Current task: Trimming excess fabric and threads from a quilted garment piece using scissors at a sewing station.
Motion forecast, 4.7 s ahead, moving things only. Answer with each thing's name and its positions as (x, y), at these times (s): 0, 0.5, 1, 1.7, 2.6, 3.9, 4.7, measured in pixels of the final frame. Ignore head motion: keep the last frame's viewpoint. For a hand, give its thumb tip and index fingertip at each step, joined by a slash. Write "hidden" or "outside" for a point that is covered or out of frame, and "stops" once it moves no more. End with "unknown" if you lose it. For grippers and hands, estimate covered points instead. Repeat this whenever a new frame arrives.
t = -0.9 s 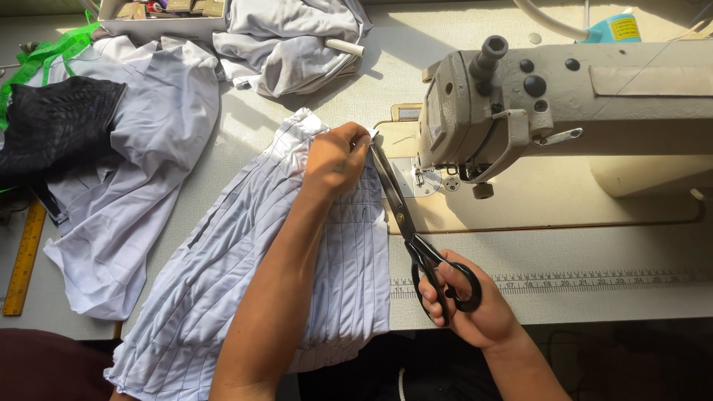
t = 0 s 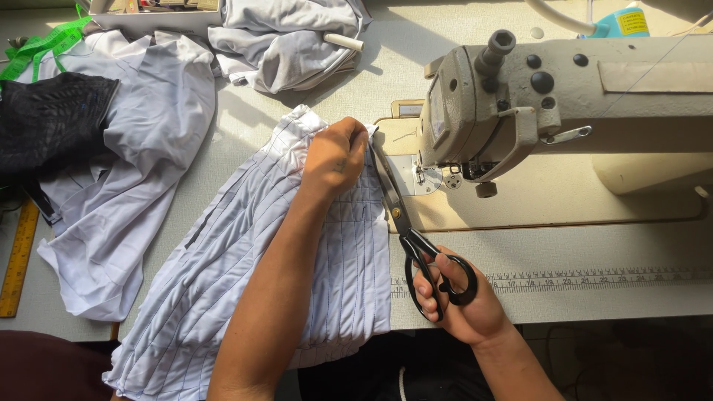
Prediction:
black-handled tailor scissors: (408, 231) (406, 219) (417, 225) (417, 226) (414, 277) (454, 240) (429, 255)
pale lavender quilted garment piece: (254, 258) (255, 259) (253, 259) (253, 259) (291, 268) (257, 249) (255, 261)
left hand: (364, 134)/(364, 141) (363, 136)/(363, 143) (364, 125)/(351, 150) (366, 139)/(362, 149) (358, 261)/(356, 237) (349, 260)/(338, 235) (355, 270)/(327, 232)
right hand: (437, 255)/(432, 274) (430, 243)/(430, 254) (444, 253)/(433, 264) (448, 252)/(425, 258) (437, 299)/(442, 308) (447, 281)/(459, 264) (442, 312)/(448, 285)

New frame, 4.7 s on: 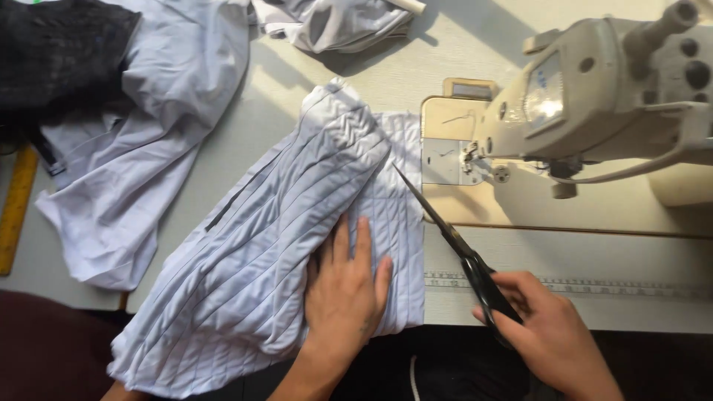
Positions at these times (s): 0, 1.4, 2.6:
black-handled tailor scissors: (467, 254) (648, 224) (648, 224)
pale lavender quilted garment piece: (284, 243) (377, 306) (496, 384)
left hand: (390, 263)/(364, 220) (528, 304)/(526, 304) (390, 400)/outside
right hand: (479, 316)/(484, 287) (530, 303)/(576, 250) outside

